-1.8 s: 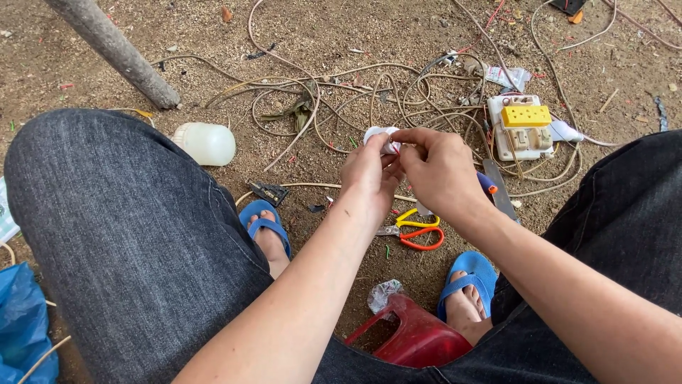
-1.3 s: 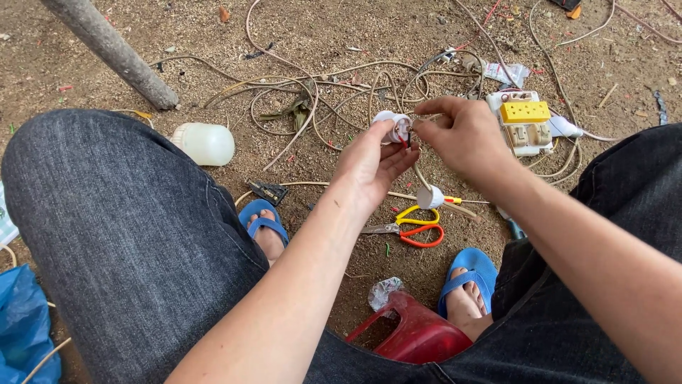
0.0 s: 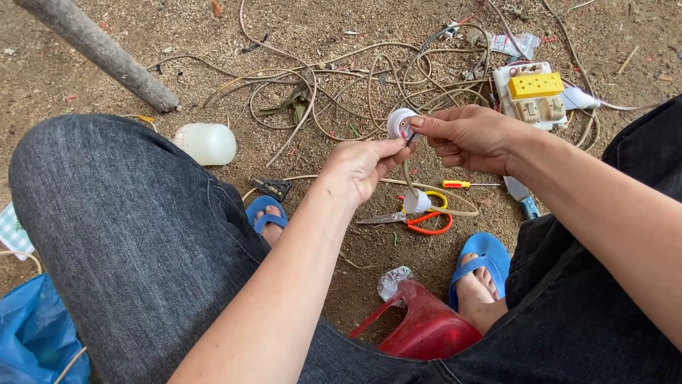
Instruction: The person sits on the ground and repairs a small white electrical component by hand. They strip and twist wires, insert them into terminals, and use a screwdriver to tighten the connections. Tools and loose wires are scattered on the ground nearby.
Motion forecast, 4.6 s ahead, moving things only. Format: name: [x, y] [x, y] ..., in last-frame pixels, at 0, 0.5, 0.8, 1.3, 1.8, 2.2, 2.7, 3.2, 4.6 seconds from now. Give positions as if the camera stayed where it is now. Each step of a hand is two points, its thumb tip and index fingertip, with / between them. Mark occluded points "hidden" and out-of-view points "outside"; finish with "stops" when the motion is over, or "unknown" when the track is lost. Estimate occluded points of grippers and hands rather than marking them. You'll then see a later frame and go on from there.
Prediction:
white lamp socket: [402, 124] [401, 141] [402, 143] [400, 147] [399, 145] [395, 147] [391, 151] [387, 154] [377, 145]
white socket cap: [417, 201] [401, 214] [374, 207] [371, 210] [365, 203] [355, 198] [355, 209] [361, 211] [365, 207]
beige electrical cable: [407, 176] [391, 182] [411, 225] [404, 226] [400, 223] [384, 221] [357, 179] [360, 182] [358, 177]
left hand: [405, 141]/[400, 139] [395, 146]/[381, 133] [389, 135]/[383, 130] [394, 146]/[392, 143] [389, 147]/[394, 136] [383, 134]/[382, 135] [388, 145]/[379, 145] [386, 147]/[378, 147] [372, 138]/[368, 144]
right hand: [409, 119]/[413, 134] [405, 132]/[410, 153] [405, 129]/[406, 156] [402, 132]/[404, 159] [404, 130]/[405, 159] [399, 133]/[405, 159] [397, 139]/[406, 164] [393, 142]/[397, 171] [442, 130]/[428, 133]

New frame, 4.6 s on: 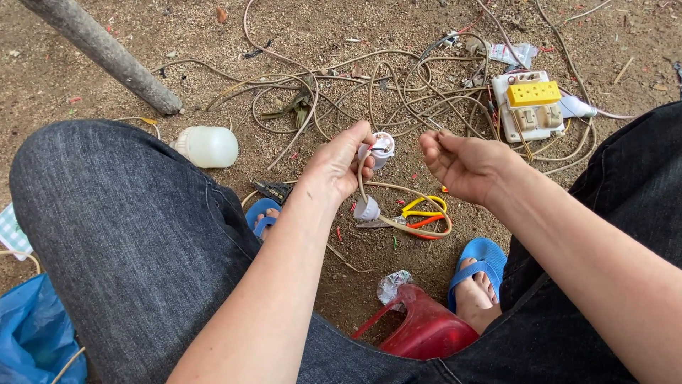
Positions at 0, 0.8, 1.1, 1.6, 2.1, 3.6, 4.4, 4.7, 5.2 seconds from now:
white lamp socket: [379, 148] [381, 148] [386, 147] [393, 143] [394, 144] [401, 140] [403, 143] [400, 144] [392, 141]
white socket cap: [367, 209] [367, 208] [371, 207] [373, 207] [374, 208] [376, 205] [378, 205] [381, 207] [394, 214]
beige electrical cable: [360, 179] [360, 178] [368, 178] [371, 179] [373, 178] [377, 182] [377, 188] [404, 225] [419, 229]
left hand: [375, 141]/[370, 147] [376, 141]/[369, 145] [387, 139]/[378, 144] [392, 140]/[385, 149] [393, 139]/[389, 147] [401, 134]/[398, 140] [404, 133]/[401, 139] [402, 138]/[401, 142] [411, 139]/[402, 143]
right hand: [443, 135]/[429, 137] [424, 136]/[409, 131] [398, 134]/[399, 126] [405, 138]/[406, 133] [401, 139]/[404, 130] [409, 138]/[414, 111] [412, 131]/[409, 124] [412, 134]/[411, 130] [419, 134]/[421, 130]

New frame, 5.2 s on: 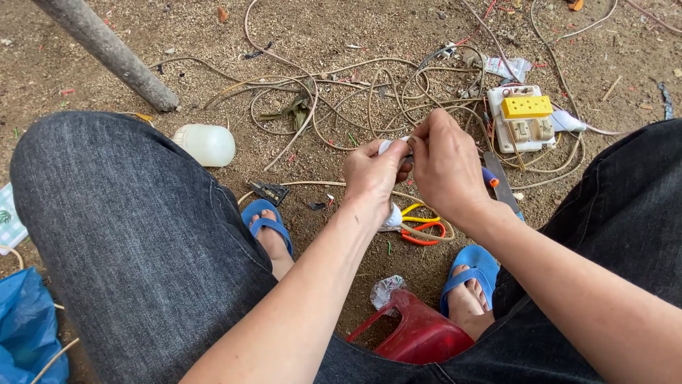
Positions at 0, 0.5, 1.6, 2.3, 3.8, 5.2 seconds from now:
white lamp socket: [392, 146] [398, 138] [391, 133] [387, 123] [406, 128] [411, 130]
white socket cap: [391, 218] [400, 209] [392, 204] [394, 194] [402, 198] [409, 196]
beige electrical cable: [416, 233] [424, 199] [386, 173] [389, 162] [397, 165] [400, 161]
left hand: [411, 145]/[401, 148] [411, 132]/[408, 137] [394, 136]/[393, 138] [392, 128]/[395, 126] [402, 128]/[406, 129] [408, 127]/[410, 130]
right hand: [418, 140]/[421, 136] [419, 132]/[421, 128] [407, 125]/[410, 124] [404, 110]/[408, 116] [415, 111]/[416, 122] [421, 115]/[425, 117]

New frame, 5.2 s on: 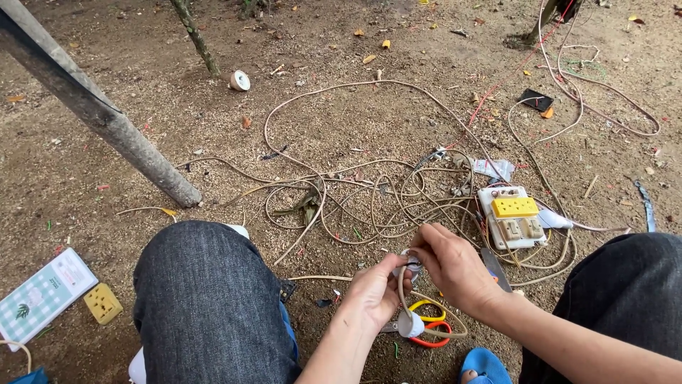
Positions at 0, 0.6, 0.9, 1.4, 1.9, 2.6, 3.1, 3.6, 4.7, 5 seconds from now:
white lamp socket: [409, 262] [410, 263] [411, 261] [410, 264] [409, 263] [407, 263] [407, 261] [406, 257] [406, 240] [408, 242]
white socket cap: [410, 324] [411, 322] [410, 323] [411, 322] [414, 322] [413, 323] [407, 324] [402, 323] [409, 306] [413, 308]
beige electrical cable: [401, 290] [402, 289] [402, 289] [401, 288] [403, 288] [401, 289] [400, 290] [398, 291] [405, 276] [408, 278]
left hand: [406, 260]/[408, 262] [408, 255]/[409, 259] [407, 258]/[406, 260] [407, 256]/[407, 258] [407, 258]/[406, 260] [407, 259]/[405, 260] [406, 260]/[408, 261] [406, 260]/[405, 259] [413, 242]/[404, 234] [419, 244]/[406, 235]
right hand: [417, 251]/[420, 252] [409, 247]/[406, 244] [413, 250]/[409, 246] [410, 251]/[407, 248] [413, 251]/[409, 248] [410, 251]/[407, 247] [412, 252]/[408, 250] [417, 252]/[417, 254] [423, 231]/[423, 231] [422, 237]/[426, 236]

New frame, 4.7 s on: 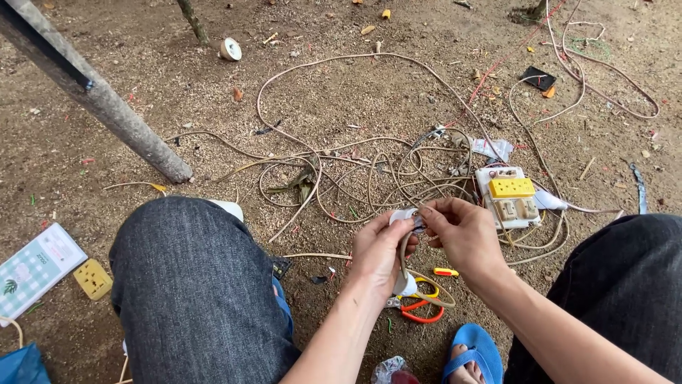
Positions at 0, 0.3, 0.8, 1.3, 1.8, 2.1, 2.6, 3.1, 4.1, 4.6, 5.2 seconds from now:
white lamp socket: [405, 219] [408, 221] [407, 223] [406, 229] [408, 236] [408, 237] [408, 239] [409, 242] [408, 240] [413, 233] [416, 224]
white socket cap: [406, 285] [410, 287] [406, 288] [404, 298] [409, 301] [408, 303] [407, 305] [408, 307] [407, 305] [412, 300] [418, 292]
beige electrical cable: [403, 255] [406, 257] [425, 280] [427, 282] [427, 283] [426, 282] [426, 282] [426, 283] [427, 283] [428, 284] [414, 262]
left hand: [413, 221]/[403, 213] [419, 223]/[405, 214] [420, 226]/[401, 214] [421, 237]/[399, 220] [423, 242]/[411, 227] [423, 242]/[407, 226] [421, 246]/[403, 226] [422, 250]/[406, 230] [423, 249]/[406, 229] [428, 236]/[409, 226] [432, 223]/[415, 217]
right hand: [424, 210]/[424, 211] [423, 217]/[426, 215] [425, 220]/[427, 222] [432, 231]/[431, 232] [428, 228]/[438, 237] [427, 226]/[440, 240] [426, 226]/[434, 242] [429, 229]/[431, 247] [429, 226]/[431, 252] [427, 222]/[423, 238] [430, 212]/[425, 224]

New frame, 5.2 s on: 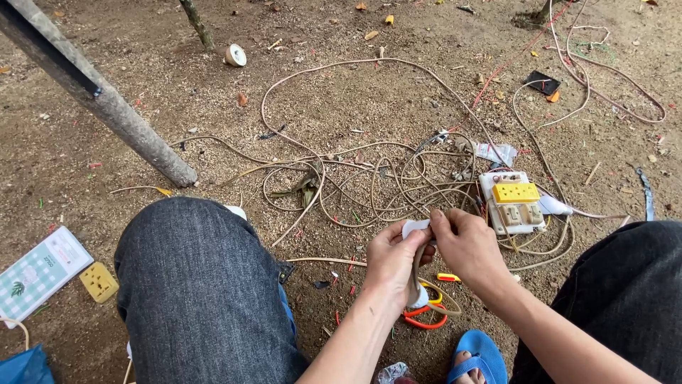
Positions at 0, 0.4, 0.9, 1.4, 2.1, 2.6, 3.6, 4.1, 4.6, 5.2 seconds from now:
white lamp socket: [417, 228] [416, 223] [415, 222] [415, 223] [416, 223] [415, 223] [421, 227] [432, 224] [416, 220] [424, 220]
white socket cap: [419, 297] [416, 291] [416, 292] [416, 292] [416, 292] [416, 292] [421, 296] [425, 301] [428, 307] [439, 307]
beige electrical cable: [415, 267] [412, 260] [412, 260] [413, 261] [413, 262] [413, 262] [417, 264] [439, 304] [413, 286] [417, 265]
left hand: [433, 227]/[415, 222] [426, 222]/[410, 216] [426, 223]/[410, 216] [428, 224]/[409, 215] [428, 224]/[410, 215] [428, 225]/[409, 216] [429, 226]/[414, 220] [445, 246]/[426, 208] [427, 220]/[404, 209] [427, 220]/[415, 215]
right hand: [430, 217]/[426, 228] [441, 212]/[440, 212] [435, 221]/[435, 214] [435, 221]/[437, 215] [439, 217]/[438, 213] [434, 221]/[436, 215] [460, 214]/[454, 214] [439, 221]/[430, 227] [444, 239]/[433, 229] [476, 215]/[468, 218]

